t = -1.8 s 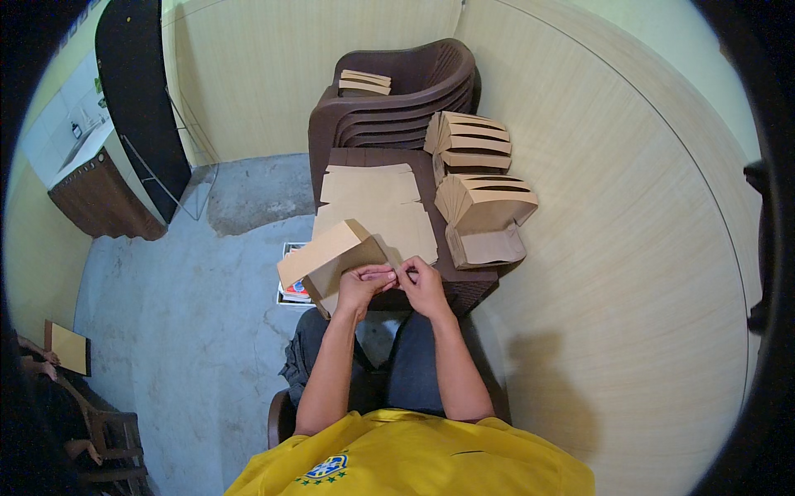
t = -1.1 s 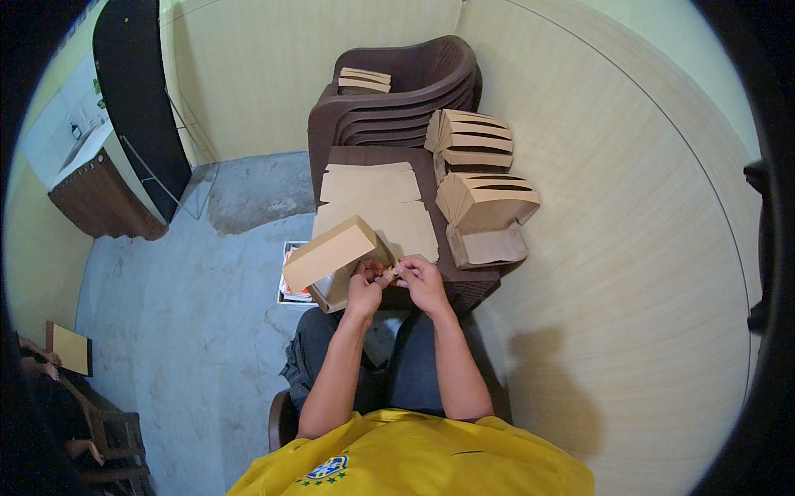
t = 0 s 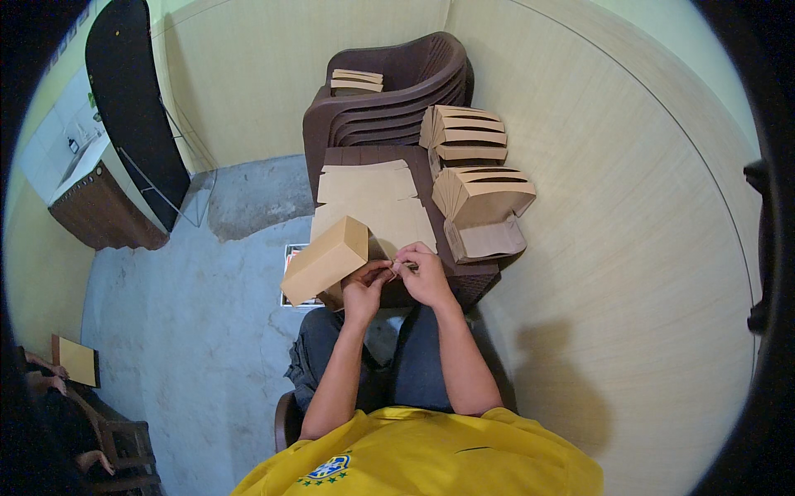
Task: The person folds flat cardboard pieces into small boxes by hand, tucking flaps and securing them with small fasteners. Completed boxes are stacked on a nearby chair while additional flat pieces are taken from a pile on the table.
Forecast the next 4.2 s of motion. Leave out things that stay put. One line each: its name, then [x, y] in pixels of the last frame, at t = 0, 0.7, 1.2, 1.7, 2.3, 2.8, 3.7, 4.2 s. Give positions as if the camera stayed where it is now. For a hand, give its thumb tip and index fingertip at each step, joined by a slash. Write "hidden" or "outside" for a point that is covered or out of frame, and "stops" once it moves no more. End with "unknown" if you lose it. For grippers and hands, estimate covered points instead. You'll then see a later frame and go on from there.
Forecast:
folded cardboard clamshell box: [333, 263] [331, 280] [332, 265] [325, 260] [334, 239] [355, 249] [396, 273] [419, 256]
left hand: [389, 272]/[390, 264] [383, 263]/[379, 260] [388, 261]/[382, 254] [380, 259]/[377, 255] [358, 284]/[359, 260] [337, 308]/[344, 287] [363, 266]/[318, 267] [414, 306]/[397, 261]
right hand: [397, 265]/[397, 260] [392, 264]/[393, 262] [395, 265]/[394, 264] [389, 267]/[385, 260] [417, 260]/[419, 227] [418, 254]/[417, 254] [467, 288]/[449, 266] [467, 258]/[446, 240]

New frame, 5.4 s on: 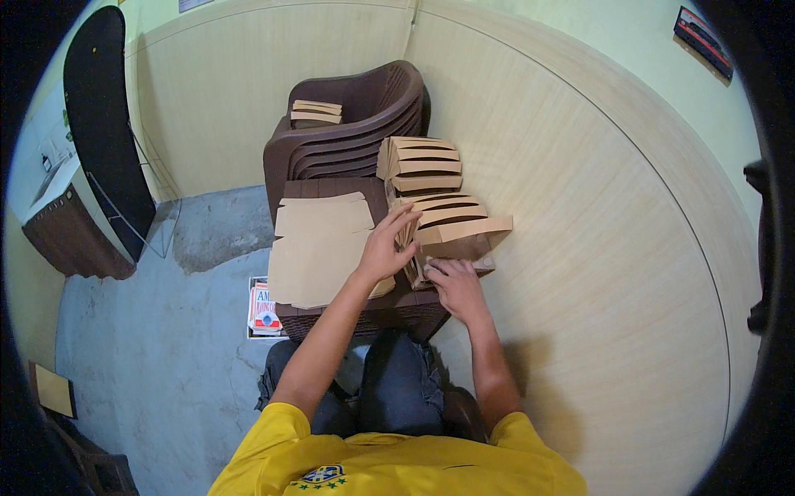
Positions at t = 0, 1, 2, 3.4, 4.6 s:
stack of nested cardboard boxes: [445, 221] [441, 225] [439, 232] [352, 99] [352, 101]
left hand: [417, 246]/[419, 211] [406, 248]/[397, 222] [412, 262]/[391, 242] [331, 261]/[316, 242] [327, 311]/[310, 279]
right hand: [440, 283]/[428, 274] [433, 282]/[439, 269] [423, 299]/[430, 271] [342, 126]/[347, 123] [345, 287]/[357, 262]

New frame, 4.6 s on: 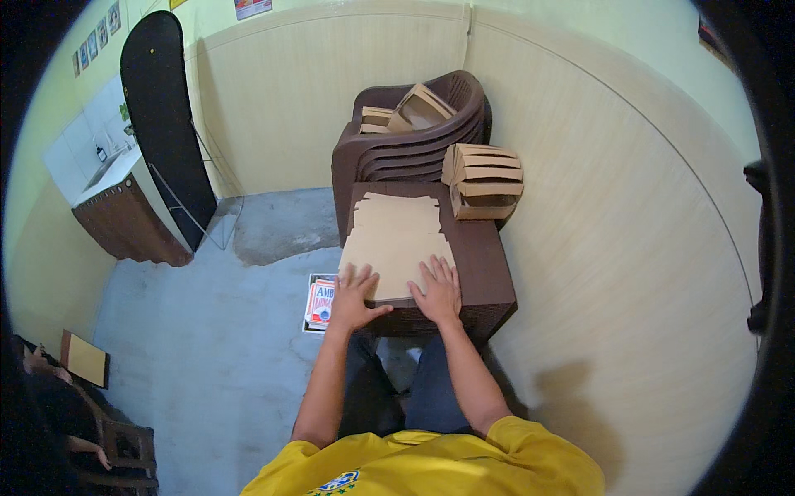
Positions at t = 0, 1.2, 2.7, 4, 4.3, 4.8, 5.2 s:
flat die-cut cardboard sheet: [396, 241] [396, 245] [367, 270] [373, 258] [374, 259] [393, 269] [401, 256]
left hand: [389, 307]/[375, 275] [381, 278]/[380, 273] [403, 263]/[392, 244] [415, 278]/[412, 263] [387, 283]/[381, 270] [413, 289]/[416, 279] [413, 277]/[411, 257]
right hand: [408, 285]/[421, 262] [413, 275]/[422, 267] [407, 227]/[421, 232] [439, 265]/[443, 245] [441, 271]/[438, 248] [450, 260]/[448, 263] [453, 255]/[444, 254]

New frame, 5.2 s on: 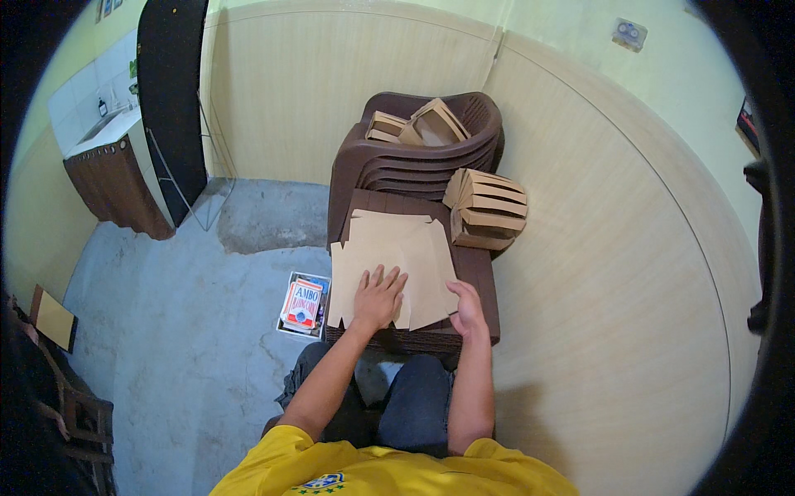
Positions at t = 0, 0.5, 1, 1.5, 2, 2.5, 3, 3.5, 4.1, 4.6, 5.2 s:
flat die-cut cardboard sheet: [393, 273] [372, 276] [372, 285] [372, 285] [386, 283] [405, 266] [364, 269] [365, 278] [366, 280] [365, 279] [399, 263]
left hand: [401, 296]/[402, 275] [338, 253]/[338, 236] [382, 277]/[386, 258] [379, 271]/[375, 248] [374, 266]/[375, 252] [391, 282]/[391, 264] [354, 272]/[350, 257] [380, 268]/[385, 251] [378, 272]/[384, 255] [328, 255]/[323, 255] [367, 278]/[344, 266]
right hand: [446, 281]/[436, 278] [378, 311]/[380, 290] [370, 318]/[403, 291] [378, 310]/[407, 278] [432, 300]/[430, 291] [422, 296]/[428, 280] [371, 318]/[384, 281] [358, 332]/[388, 291] [367, 262]/[396, 245] [374, 328]/[392, 284] [444, 283]/[433, 275]

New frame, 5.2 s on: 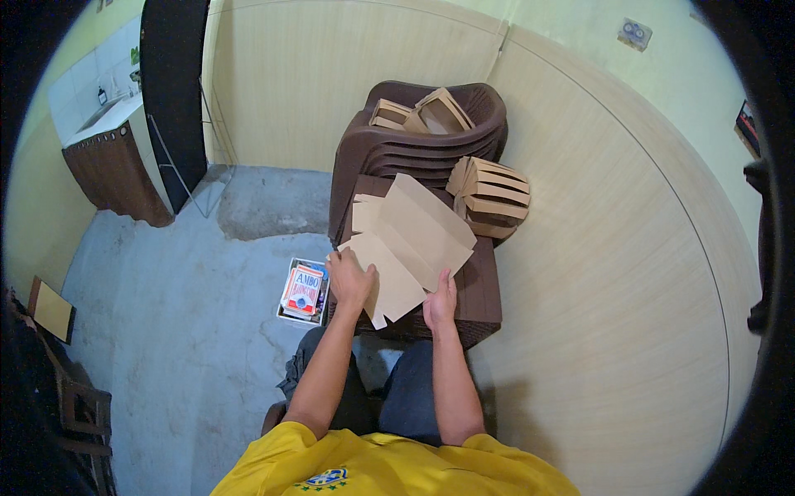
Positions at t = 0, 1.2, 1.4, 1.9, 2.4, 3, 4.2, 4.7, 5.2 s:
flat die-cut cardboard sheet: [402, 248] [398, 236] [394, 231] [359, 246] [359, 251] [358, 251] [367, 253] [374, 255] [375, 258]
left hand: [371, 263]/[347, 250] [392, 285]/[386, 281] [393, 272]/[387, 267] [401, 295]/[403, 291] [405, 289]/[400, 271] [391, 285]/[395, 268] [400, 290]/[397, 262] [405, 277]/[406, 258] [400, 273]/[401, 252]
right hand: [447, 268]/[436, 261] [414, 287]/[415, 282] [418, 274]/[427, 270] [414, 251]/[439, 248] [406, 281]/[422, 288] [402, 289]/[420, 297] [417, 280]/[423, 271] [385, 315]/[415, 284] [401, 273]/[427, 253]

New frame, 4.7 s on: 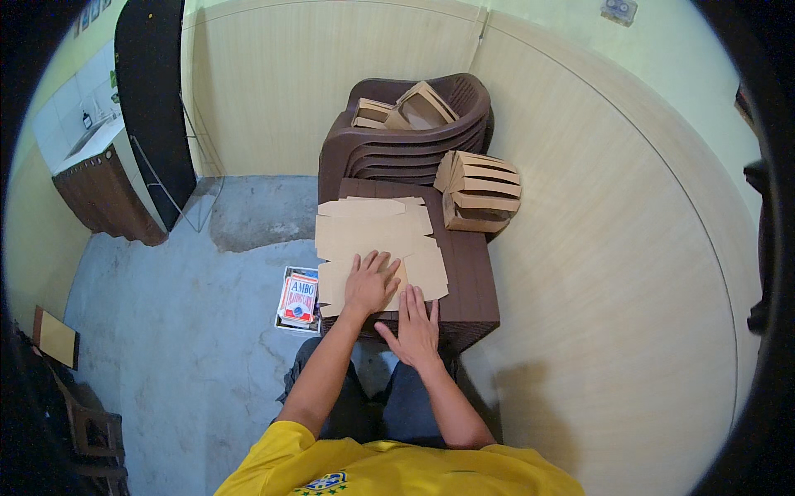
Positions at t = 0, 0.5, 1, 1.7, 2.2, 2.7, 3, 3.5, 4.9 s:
left hand: [397, 281]/[397, 261] [391, 277]/[391, 255] [401, 287]/[412, 271] [405, 294]/[412, 271] [403, 296]/[412, 273] [393, 275]/[393, 260] [392, 276]/[394, 262] [390, 273]/[391, 261] [393, 262]/[389, 245]
right hand: [378, 322]/[407, 287] [391, 277]/[418, 254] [412, 300]/[425, 285] [408, 303]/[422, 294] [409, 294]/[417, 291] [405, 274]/[421, 271] [397, 265]/[418, 263] [401, 261]/[421, 263] [408, 236]/[431, 235]

